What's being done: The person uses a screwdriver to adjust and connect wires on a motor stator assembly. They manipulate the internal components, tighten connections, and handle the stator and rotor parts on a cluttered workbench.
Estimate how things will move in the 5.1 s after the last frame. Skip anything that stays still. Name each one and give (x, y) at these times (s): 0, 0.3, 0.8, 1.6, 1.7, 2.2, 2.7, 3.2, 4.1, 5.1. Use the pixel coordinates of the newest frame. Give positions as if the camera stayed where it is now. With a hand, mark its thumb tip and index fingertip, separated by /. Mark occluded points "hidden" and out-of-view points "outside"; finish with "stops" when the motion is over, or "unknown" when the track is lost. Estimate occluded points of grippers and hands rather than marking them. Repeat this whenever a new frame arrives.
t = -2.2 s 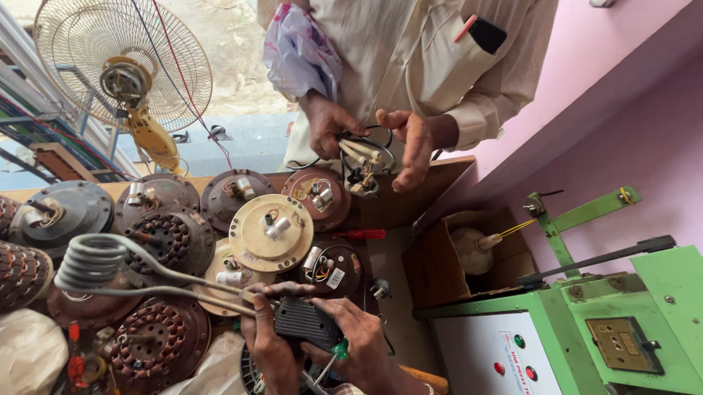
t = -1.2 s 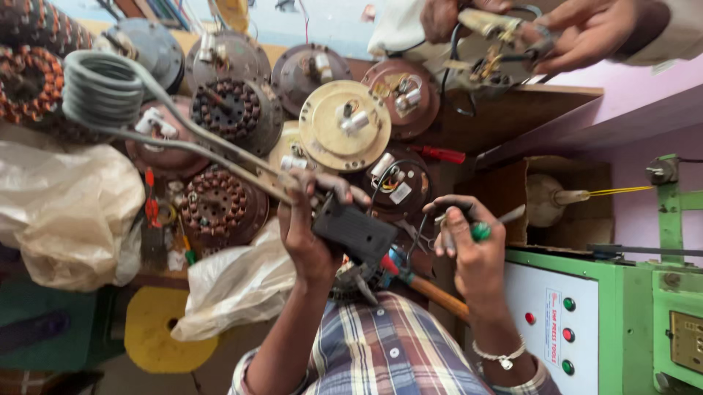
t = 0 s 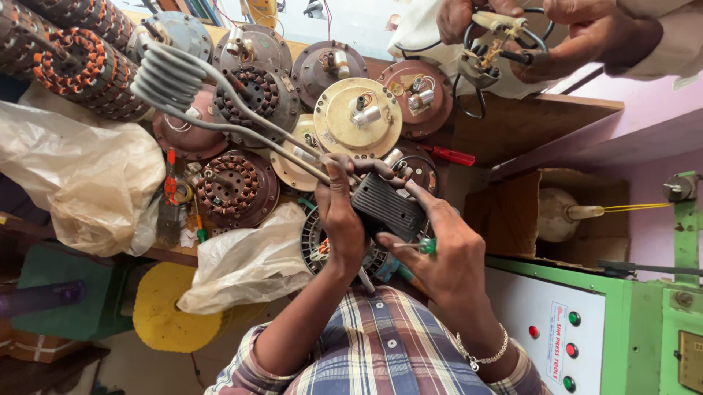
coiled immersion heater rod: (269, 137) (277, 130) (287, 144) (317, 105) (314, 104) (302, 121) (333, 127) (303, 145) (313, 127) (279, 139)
green-handled screwdriver: (421, 246) (431, 251) (423, 260) (423, 239) (423, 237) (440, 230) (468, 211) (464, 217) (468, 221) (502, 220)
black ribbed plastic handle cover: (388, 206) (394, 211) (388, 220) (403, 205) (400, 202) (403, 201) hidden hidden (357, 226) (361, 233)
left hand: (328, 164)/(354, 169) (324, 173)/(363, 169) (315, 182)/(354, 177) (351, 166)/(390, 162) (342, 160)/(391, 159) (324, 167)/(376, 157) (378, 210)/(400, 171) (381, 212)/(407, 195) (380, 174)/(388, 165) (373, 177)/(379, 175)
right hand: (378, 241)/(416, 185) (385, 232)/(413, 195) (381, 240)/(411, 210) (391, 227)/(417, 195) (393, 227)/(416, 195) (400, 223)/(411, 199) (432, 216)/(421, 205) (434, 226)/(419, 220) (437, 228)/(424, 201) (448, 206)/(465, 198)

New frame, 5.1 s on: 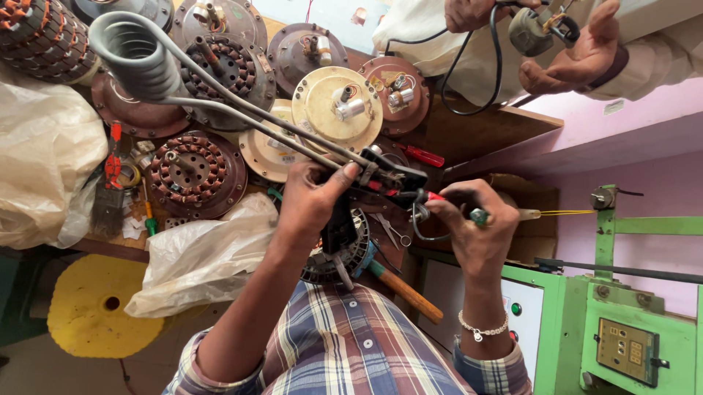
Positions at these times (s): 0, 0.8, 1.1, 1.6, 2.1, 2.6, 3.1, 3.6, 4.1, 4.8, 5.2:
coiled immersion heater rod: (255, 118) (250, 125) (235, 132) (228, 126) (218, 135) (226, 132) (259, 128) (269, 131) (283, 149) (276, 145) (280, 149)
green-handled screwdriver: (479, 216) (443, 206) (438, 206) (426, 195) (423, 189) (411, 205) (424, 190) (419, 197) (406, 184) (404, 178) (402, 191)
black ribbed plastic handle cover: (338, 225) (343, 224) (339, 228) (335, 224) (341, 226) (339, 227) (349, 239) (346, 240) (338, 232) (341, 226) (336, 230)
left hand: (354, 166)/(359, 166) (346, 170)/(352, 167) (350, 180)/(353, 172) (338, 169)/(342, 159) (340, 172)/(341, 165) (340, 174)/(342, 164) (349, 178)/(347, 169) (348, 182)/(346, 175) (337, 174)/(345, 179) stops
right hand: (429, 200)/(444, 193) (408, 203)/(414, 172) (402, 206)/(404, 181) (392, 197)/(390, 168) (381, 200)/(390, 154) (376, 196)/(383, 164) (386, 207)/(382, 194) (389, 212)/(376, 199) (378, 200)/(368, 197) (395, 179)/(370, 183) (389, 196)/(378, 197)

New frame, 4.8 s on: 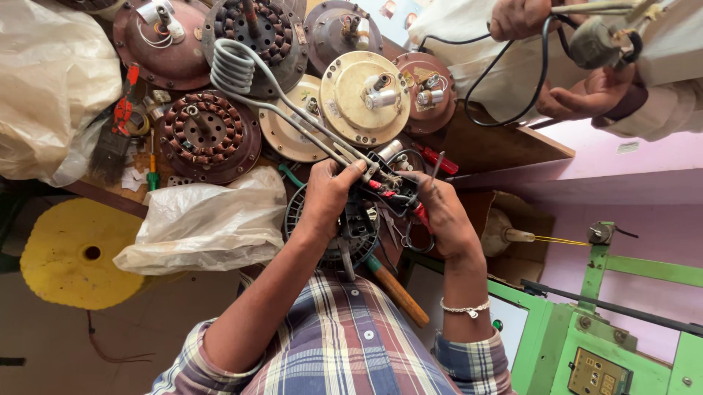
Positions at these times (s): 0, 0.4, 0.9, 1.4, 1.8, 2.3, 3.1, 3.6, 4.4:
coiled immersion heater rod: (305, 123) (308, 127) (330, 133) (294, 121) (267, 105) (245, 126) (238, 131) (246, 138) (255, 138)
green-handled screwdriver: (432, 181) (423, 192) (445, 200) (448, 290) (457, 295) (442, 277) (450, 269) (445, 263) (440, 264)
black ribbed plastic handle cover: (356, 217) (351, 221) (349, 234) (327, 225) (335, 210) (329, 210) (324, 211) (322, 212) (328, 211)
left hand: (360, 164)/(368, 172) (359, 164)/(365, 171) (360, 173)/(357, 178) (332, 162)/(325, 157) (338, 153)/(343, 160) (321, 157)/(328, 166) (312, 157)/(317, 167) (312, 159)/(316, 170) (318, 161)/(318, 177)
right hand: (425, 181)/(394, 179) (409, 196)/(396, 194) (424, 195)/(417, 190) (439, 274)/(434, 268) (461, 279)/(460, 272) (442, 276)/(448, 261) (451, 272)/(451, 261) (442, 266)/(447, 255) (435, 267)/(441, 255)

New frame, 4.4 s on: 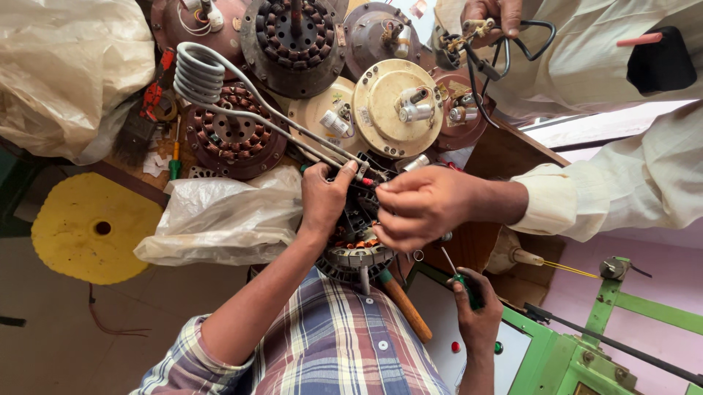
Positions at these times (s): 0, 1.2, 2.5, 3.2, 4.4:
green-handled screwdriver: (460, 280) (401, 209) (400, 194) hidden (391, 193)
left hand: (352, 163)/(349, 178) (349, 160)/(348, 171) (346, 155)/(348, 161) (352, 159)/(345, 165) (350, 157)/(345, 168)
right hand: (456, 282)/(461, 271) (395, 215)/(399, 196) (403, 212)/(401, 187) (399, 214)/(397, 203) (407, 215)/(394, 192)

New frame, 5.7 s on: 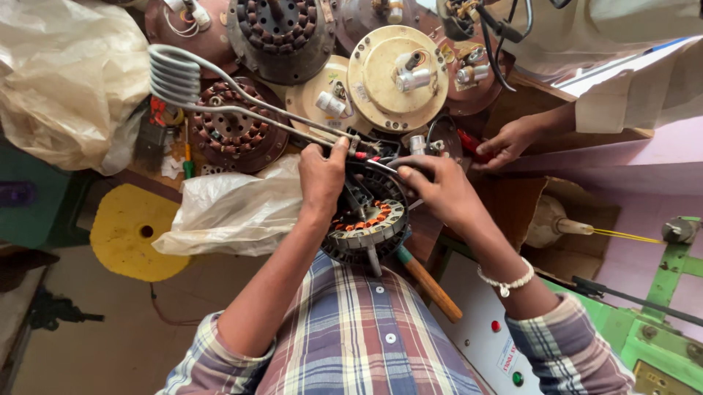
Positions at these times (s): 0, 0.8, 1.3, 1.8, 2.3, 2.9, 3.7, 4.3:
coiled immersion heater rod: (275, 118) (282, 117) (280, 107) (273, 107) (280, 125) (276, 134) (290, 134) (284, 139)
black ribbed plastic handle cover: (355, 195) (358, 196) (364, 182) (359, 192) (356, 190) (358, 190) (363, 195) (366, 196)
right hand: (405, 174)/(399, 167) (395, 192)/(391, 172) (409, 185)/(385, 150) (402, 166)/(397, 167) (394, 173)/(397, 158) (386, 171)/(382, 141) (390, 181)/(388, 162) (408, 160)/(390, 123)

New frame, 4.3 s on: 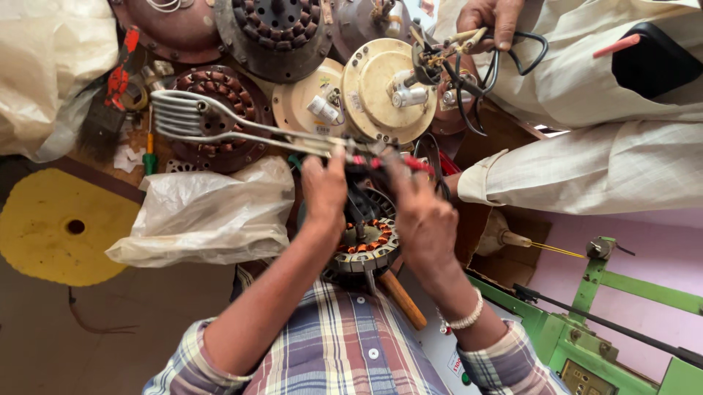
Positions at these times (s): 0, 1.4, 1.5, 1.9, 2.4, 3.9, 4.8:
green-handled screwdriver: hidden (394, 165) (399, 157) (388, 175) (380, 184) (379, 192) (388, 195)
right hand: (411, 175)/(398, 136) (405, 179)/(397, 158) (407, 170)/(406, 150) (374, 180)/(369, 158) (386, 180)/(381, 161) (380, 179)/(371, 159) (388, 194)/(366, 167)

